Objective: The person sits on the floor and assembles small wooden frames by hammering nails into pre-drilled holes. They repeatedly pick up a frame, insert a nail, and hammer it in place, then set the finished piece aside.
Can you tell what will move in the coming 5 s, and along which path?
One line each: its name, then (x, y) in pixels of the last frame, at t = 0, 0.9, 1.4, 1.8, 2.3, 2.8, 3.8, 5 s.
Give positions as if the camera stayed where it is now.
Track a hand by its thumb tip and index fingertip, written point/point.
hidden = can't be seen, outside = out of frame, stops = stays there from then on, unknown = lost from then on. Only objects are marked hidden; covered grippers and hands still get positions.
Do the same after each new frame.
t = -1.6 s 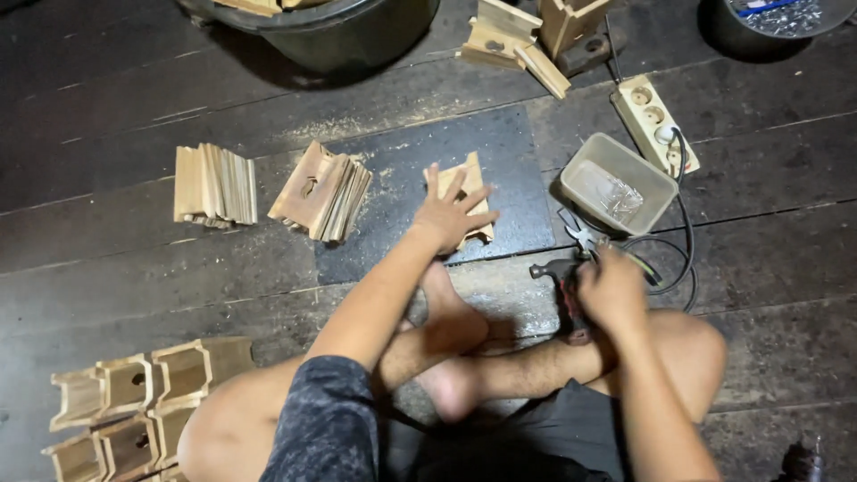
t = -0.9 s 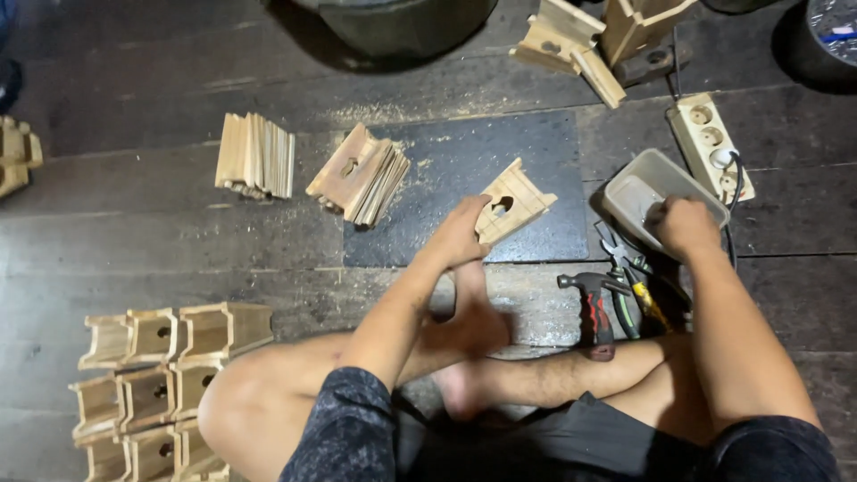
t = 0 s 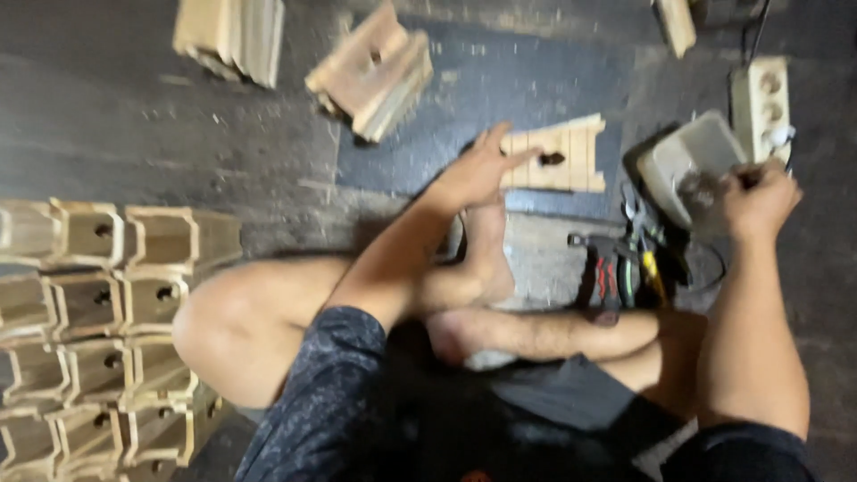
claw hammer with red and black handle: (604, 272) (604, 272) (604, 272) (604, 272) (604, 272) (604, 272) (607, 268) (551, 210)
left hand: (493, 196)/(540, 147) (501, 180)/(532, 134) (506, 185)/(522, 156) (507, 187)/(526, 149) (507, 189)/(523, 148) (501, 184)/(520, 146) (503, 185)/(519, 148) (511, 186)/(523, 142)
right hand: (725, 179)/(734, 172) (607, 194)/(615, 171) (607, 189)/(611, 172) (606, 190)/(611, 169) (571, 180)/(573, 178) (543, 176)/(536, 179) (597, 273)/(609, 281) (554, 236)/(553, 199)

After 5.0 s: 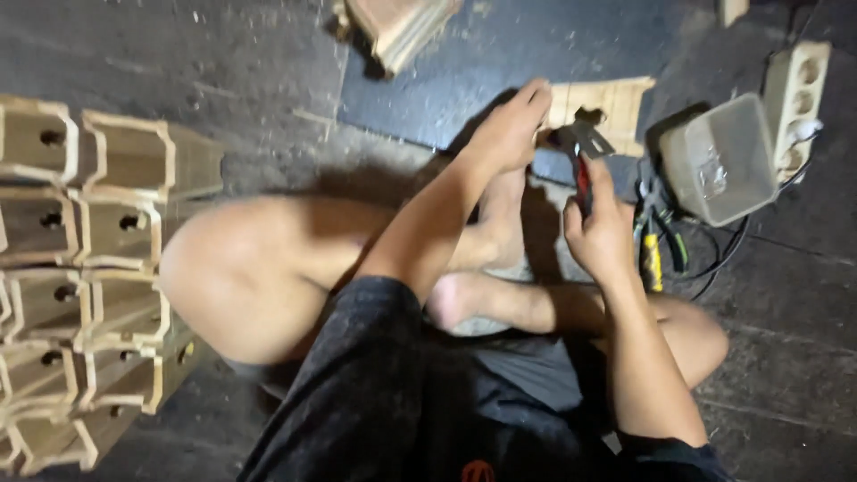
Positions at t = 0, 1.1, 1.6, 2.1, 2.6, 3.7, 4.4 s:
wooden frame with apple-shaped cutout: (596, 114) (597, 84) (613, 76) (573, 106) (592, 69) (583, 111) (582, 114)
claw hammer with red and black handle: (583, 167) (604, 152) (592, 140) (633, 229) (627, 228) (586, 239) (586, 239)
left hand: (529, 137)/(551, 88) (529, 133)/(548, 83) (558, 76)/(549, 76) (552, 66)/(582, 40) (573, 130)/(608, 41) (589, 66)/(583, 57) (587, 66)/(587, 48)
right hand: (580, 196)/(586, 156) (577, 192)/(593, 156) (575, 197)/(588, 165) (595, 243)/(632, 207) (599, 228)/(623, 208) (704, 151)/(696, 161) (622, 121)/(628, 112)

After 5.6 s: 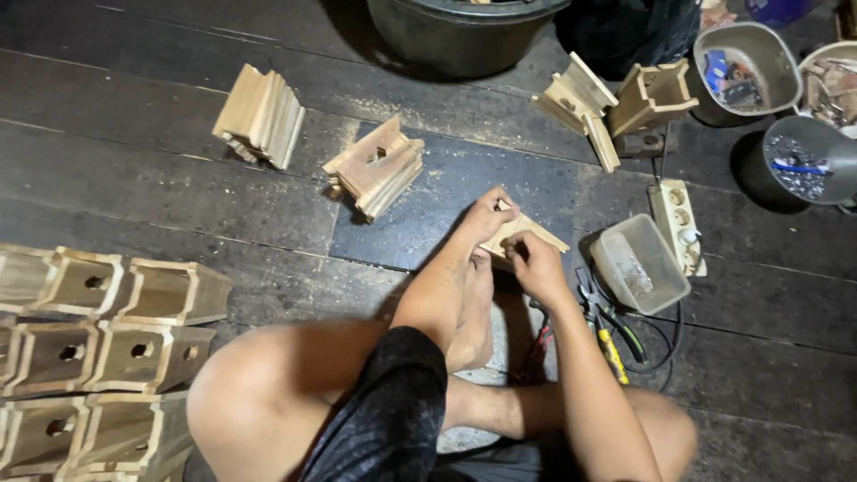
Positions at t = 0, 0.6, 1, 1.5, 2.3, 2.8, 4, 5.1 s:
claw hammer with red and black handle: (541, 343) (541, 343) (541, 343) (554, 337) (536, 277) (528, 282) (546, 286) (580, 332)
left hand: (517, 217)/(514, 207) (520, 215)/(516, 206) (518, 214)/(515, 204) (516, 216)/(510, 204) (516, 215)/(510, 205) (513, 217)/(502, 205) (514, 207)/(504, 187) (513, 223)/(485, 218)
right hand: (509, 254)/(508, 244) (506, 254)/(515, 243) (503, 258)/(514, 236) (542, 348)/(552, 338) (525, 301)/(541, 268) (525, 309)/(536, 276) (525, 297)/(548, 268) (573, 326)/(581, 309)

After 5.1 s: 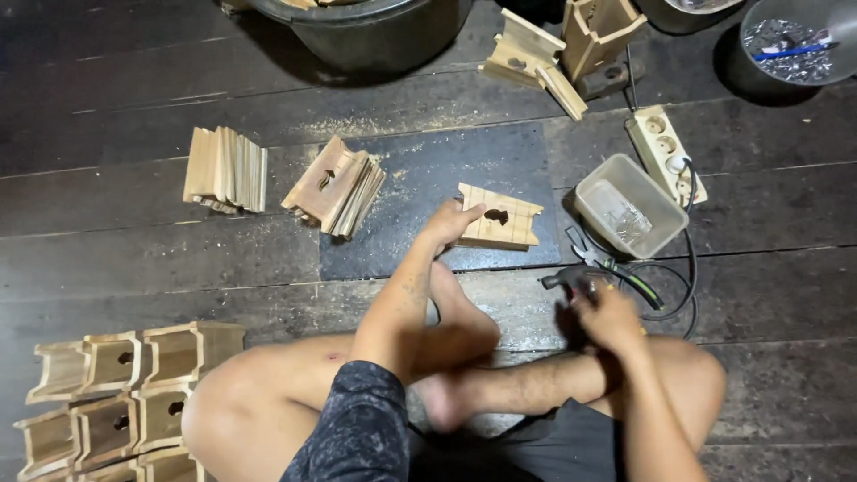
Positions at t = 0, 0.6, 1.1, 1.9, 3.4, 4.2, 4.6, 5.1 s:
wooden frame with apple-shaped cutout: (497, 218) (480, 218) (485, 222) (489, 221) (486, 222) (487, 214) (483, 230) (487, 212)
claw hammer with red and black handle: (584, 297) (590, 300) (590, 300) (590, 300) (545, 263) (515, 251) (535, 265) (516, 248)
left hand: (486, 205)/(462, 206) (456, 194)/(441, 203) (474, 217)/(461, 214) (473, 218)/(464, 216) (466, 218)/(456, 214) (478, 219)/(463, 215) (480, 220)/(456, 214) (477, 218)/(456, 210)
right hand: (578, 292)/(584, 272) (616, 225)/(616, 223) (547, 236)/(548, 224) (500, 241)/(500, 236) (533, 291)/(550, 248) (512, 288)/(522, 242) (525, 284)/(543, 244) (514, 287)/(525, 243)

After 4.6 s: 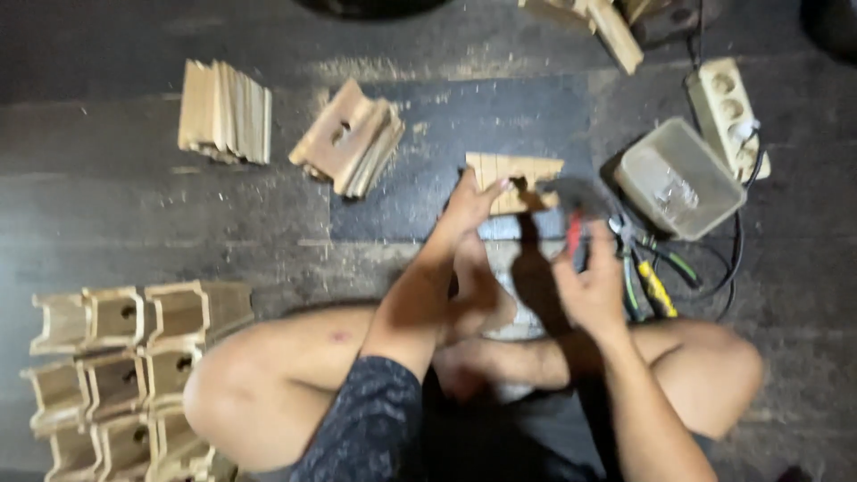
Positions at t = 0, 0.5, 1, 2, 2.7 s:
wooden frame with apple-shaped cutout: (514, 183) (519, 162) (518, 175) (515, 187) (478, 140)
claw hammer with red and black handle: (576, 230) (555, 209) (554, 227) (553, 250) (598, 281)
left hand: (513, 173)/(483, 162) (509, 169)/(483, 157) (509, 170)/(480, 160) (508, 171)/(481, 158) (524, 153)/(560, 137)
right hand: (560, 249)/(587, 206) (547, 252)/(565, 203) (549, 251)/(562, 226) (550, 263)/(564, 226) (623, 247)/(640, 233)

